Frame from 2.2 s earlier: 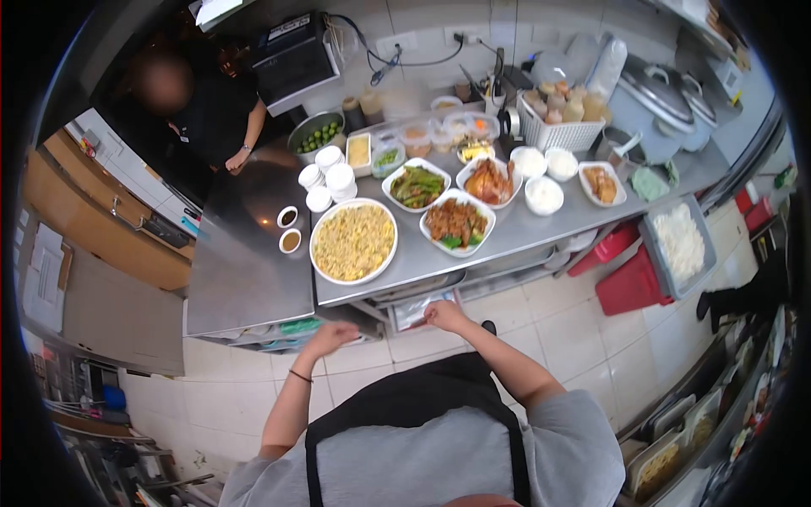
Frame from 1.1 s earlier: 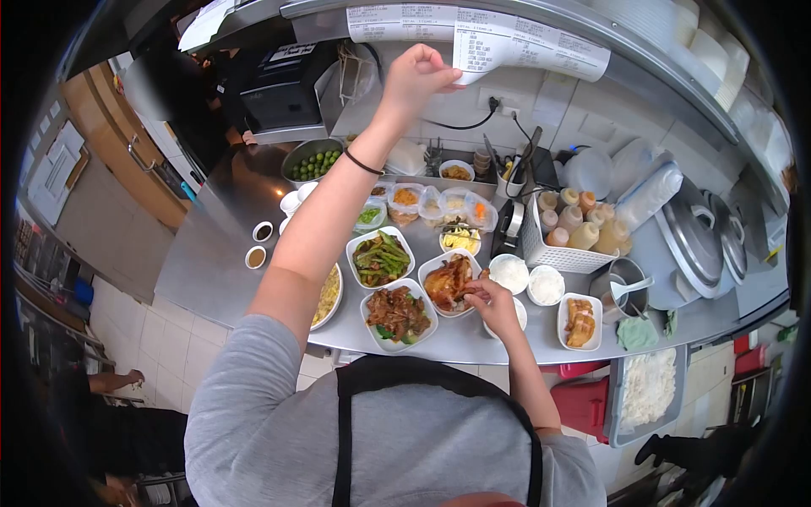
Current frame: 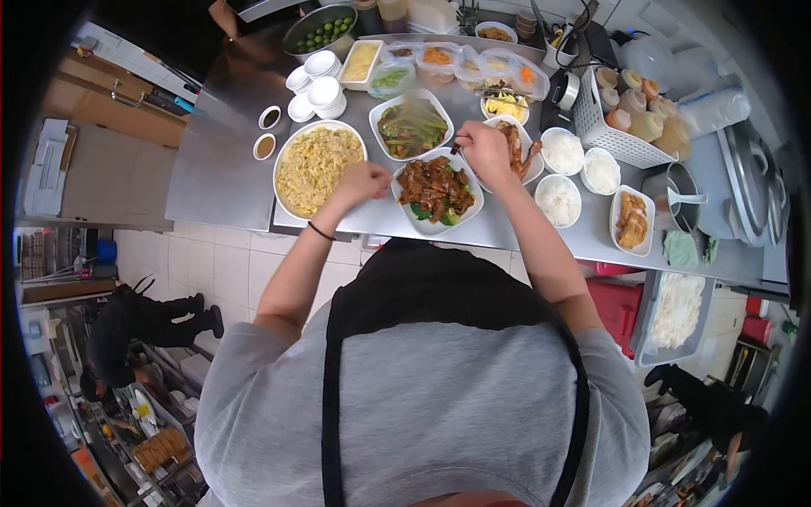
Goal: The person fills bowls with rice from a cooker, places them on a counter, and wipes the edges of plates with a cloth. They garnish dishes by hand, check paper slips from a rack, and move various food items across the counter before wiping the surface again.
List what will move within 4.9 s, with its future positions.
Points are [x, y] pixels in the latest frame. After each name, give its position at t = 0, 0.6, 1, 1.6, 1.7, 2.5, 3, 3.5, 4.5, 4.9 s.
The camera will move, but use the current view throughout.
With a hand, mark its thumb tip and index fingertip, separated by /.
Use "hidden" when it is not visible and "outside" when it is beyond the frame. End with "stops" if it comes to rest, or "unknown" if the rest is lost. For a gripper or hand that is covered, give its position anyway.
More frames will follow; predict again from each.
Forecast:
white dish of beef and broccoli: [436, 191] [435, 196] [433, 199] [433, 200] [434, 202] [443, 156] [463, 127] [437, 118] [371, 130] [381, 127]
green cloth: [681, 248] [681, 248] [678, 248] [602, 280] [542, 265] [501, 179] [508, 178] [464, 212] [498, 226] [362, 251]
small brown clip: [456, 147] [438, 149] [429, 156] [428, 152] [424, 157] [373, 140] [381, 115] [360, 113] [305, 140] [311, 144]
left hand: [391, 176]/[389, 180] [394, 192]/[403, 190] [389, 202]/[395, 201] [416, 163]/[411, 165] [410, 168]/[407, 168] [391, 164]/[396, 164] [410, 140]/[415, 140] [387, 133]/[393, 131] [326, 151]/[336, 148] [331, 152]/[339, 154]
right hand: [463, 136]/[463, 133] [674, 227]/[674, 226] [670, 245]/[678, 249] [619, 273]/[622, 264] [573, 256]/[571, 251] [496, 186]/[514, 170] [513, 177]/[517, 161] [483, 190]/[478, 178] [495, 243]/[491, 224] [372, 248]/[359, 239]

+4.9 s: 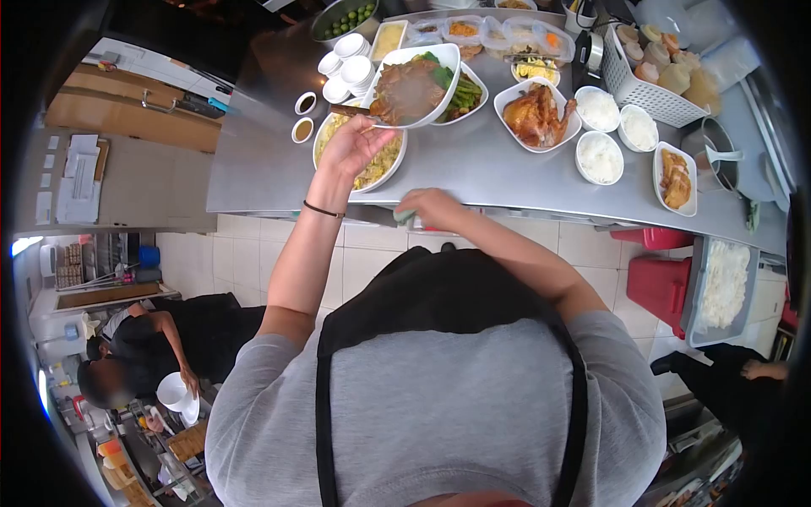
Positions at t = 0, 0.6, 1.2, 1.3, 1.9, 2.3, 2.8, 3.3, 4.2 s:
white dish of beef and broccoli: [414, 86] [447, 54] [443, 52] [439, 50] [421, 21] [445, 63] [434, 79] [413, 94] [395, 39]
green cloth: [405, 217] [462, 126] [464, 115] [467, 112] [463, 113] [466, 112] [470, 110] [474, 109] [461, 35]
small brown clip: [347, 110] [382, 84] [391, 89] [385, 85] [354, 61] [384, 91] [384, 121] [388, 146] [388, 55]
left hand: [367, 115]/[376, 116] [412, 88]/[414, 88] [425, 86]/[430, 81] [419, 84]/[422, 78] [388, 59]/[398, 54] [414, 96]/[419, 94] [361, 47]/[376, 60] [365, 90]/[375, 88] [356, 74]/[372, 78]
right hand: [416, 214]/[402, 206] [476, 130]/[482, 102] [478, 103]/[471, 91] [489, 101]/[480, 88] [470, 99]/[467, 92] [508, 47]/[458, 34] [480, 52]/[442, 44] [473, 70]/[453, 73] [471, 63]/[455, 23]

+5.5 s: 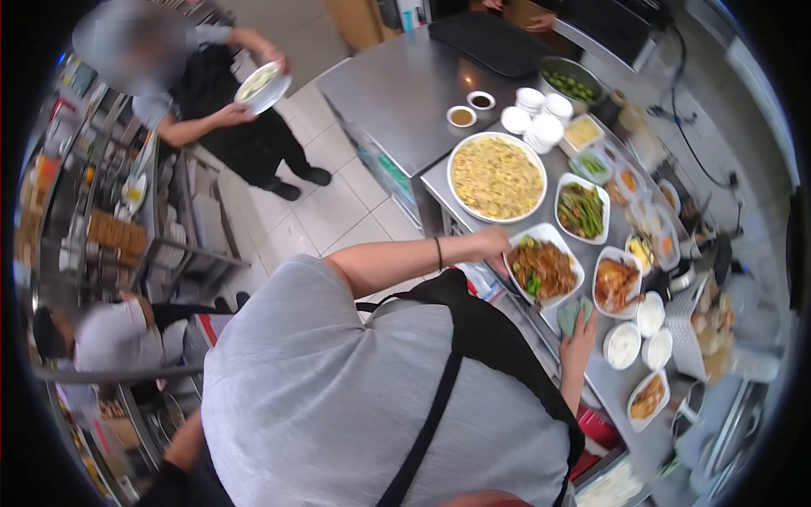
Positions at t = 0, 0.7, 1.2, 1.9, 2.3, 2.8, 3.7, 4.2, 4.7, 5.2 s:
green cloth: [573, 316] [581, 314] [587, 324] stops
small brown clip: [533, 311] [550, 314] stops
left hand: [510, 251]/[513, 251] [531, 262]/[533, 261] [485, 236]/[484, 240] [419, 248]/[403, 253] [365, 273]/[360, 281] [393, 263]/[387, 269] [386, 257]/[381, 263] [360, 233]/[358, 239] [316, 236]/[314, 243] [364, 198]/[358, 203]
right hand: [576, 331]/[581, 310] [580, 328]/[587, 310] [591, 328]/[604, 319] [669, 191]/[670, 200] [617, 143]/[614, 137] [607, 143]/[607, 143] [619, 142]/[619, 141] [429, 60]/[429, 59] [379, 65]/[377, 63] [585, 115]/[586, 121]

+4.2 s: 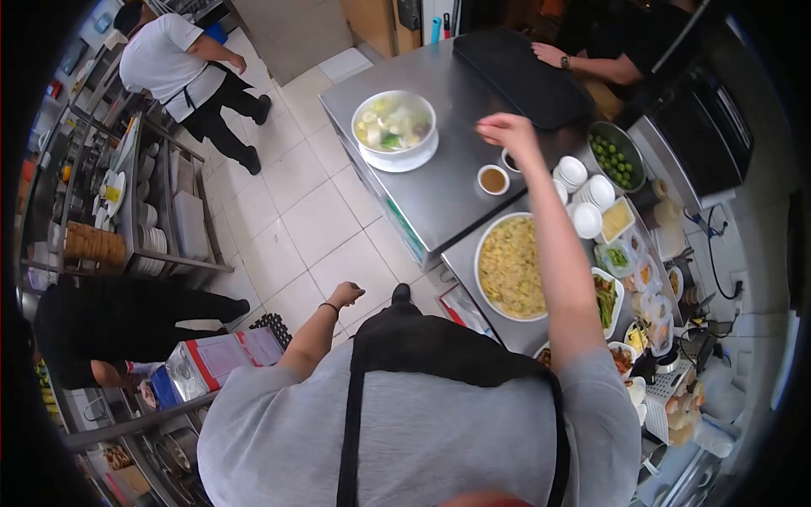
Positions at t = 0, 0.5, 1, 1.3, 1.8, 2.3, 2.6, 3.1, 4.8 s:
left hand: [363, 287]/[359, 290] [313, 280]/[310, 285] [368, 245]/[361, 250] [378, 261]/[377, 255] [375, 260]/[370, 261] [373, 258]/[368, 260] [351, 262]/[346, 264] [305, 297]/[302, 300] [765, 353]/[776, 338]
right hand: [481, 124]/[480, 120] [408, 105]/[405, 99] [629, 216]/[628, 219] [621, 248]/[620, 247] [622, 252]/[621, 252] [636, 222]/[636, 219] [520, 115]/[520, 113] [404, 104]/[406, 98] [457, 449]/[462, 449]

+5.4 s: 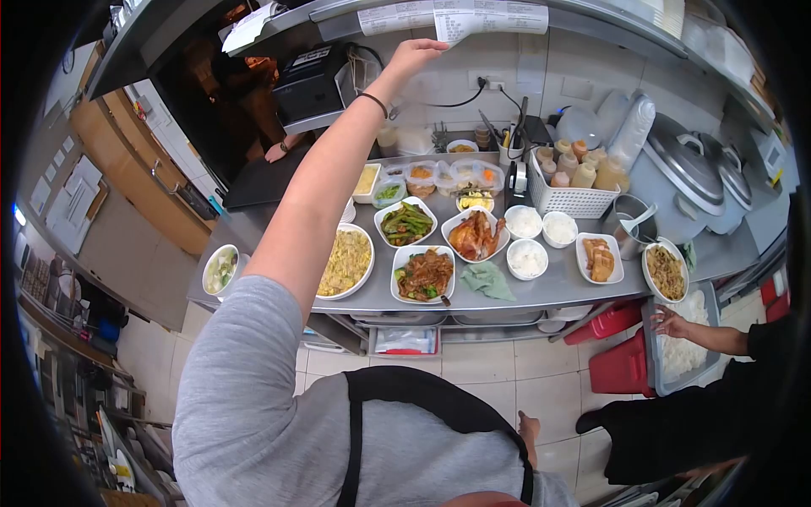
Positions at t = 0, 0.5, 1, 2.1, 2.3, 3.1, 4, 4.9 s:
white dish of beef and broccoli: [423, 275] [423, 275] [423, 275] [191, 248] [191, 261] [201, 264] stops
white dish of roast chicken: [475, 236] [475, 236] [475, 236] [475, 236] [475, 236] [465, 230] [326, 191] [240, 230]
left hand: [439, 51]/[448, 44] [431, 68]/[438, 62] [399, 298]/[400, 300] [189, 263]/[192, 260] [194, 271]/[194, 265] [273, 218]/[275, 212] [312, 219]/[321, 217] [255, 228]/[257, 228]
right hand: [524, 417]/[525, 419] [509, 404]/[515, 405] [530, 362]/[530, 360] [442, 272]/[444, 266] [446, 270]/[452, 267] [476, 249]/[494, 244] [396, 212]/[410, 196] [538, 262]/[544, 260]

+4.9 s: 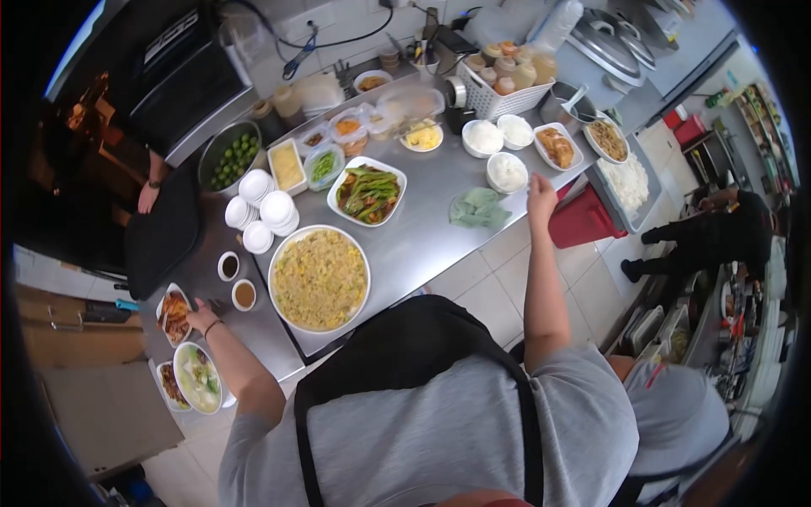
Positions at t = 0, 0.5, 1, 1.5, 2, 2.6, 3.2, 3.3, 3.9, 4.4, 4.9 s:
white dish of golden fried pieces: [558, 147] [558, 147] [587, 170] [471, 136] [250, 249] [189, 270] [190, 270] [187, 269] [226, 262] stops
left hand: [185, 300]/[186, 297] [345, 44]/[346, 34] outside [397, 86]/[388, 71] [240, 276]/[244, 261] [191, 283]/[191, 274] [193, 284]/[196, 283] [189, 280]/[189, 279] [388, 14]/[386, 12] outside outside
right hand: [533, 175]/[534, 171] [561, 158]/[560, 159] [599, 189]/[596, 180] [509, 155]/[496, 133] [287, 211]/[277, 210] [333, 192]/[327, 189] [411, 170]/[408, 165] [421, 159]/[422, 159] [474, 122]/[474, 122] outside outside

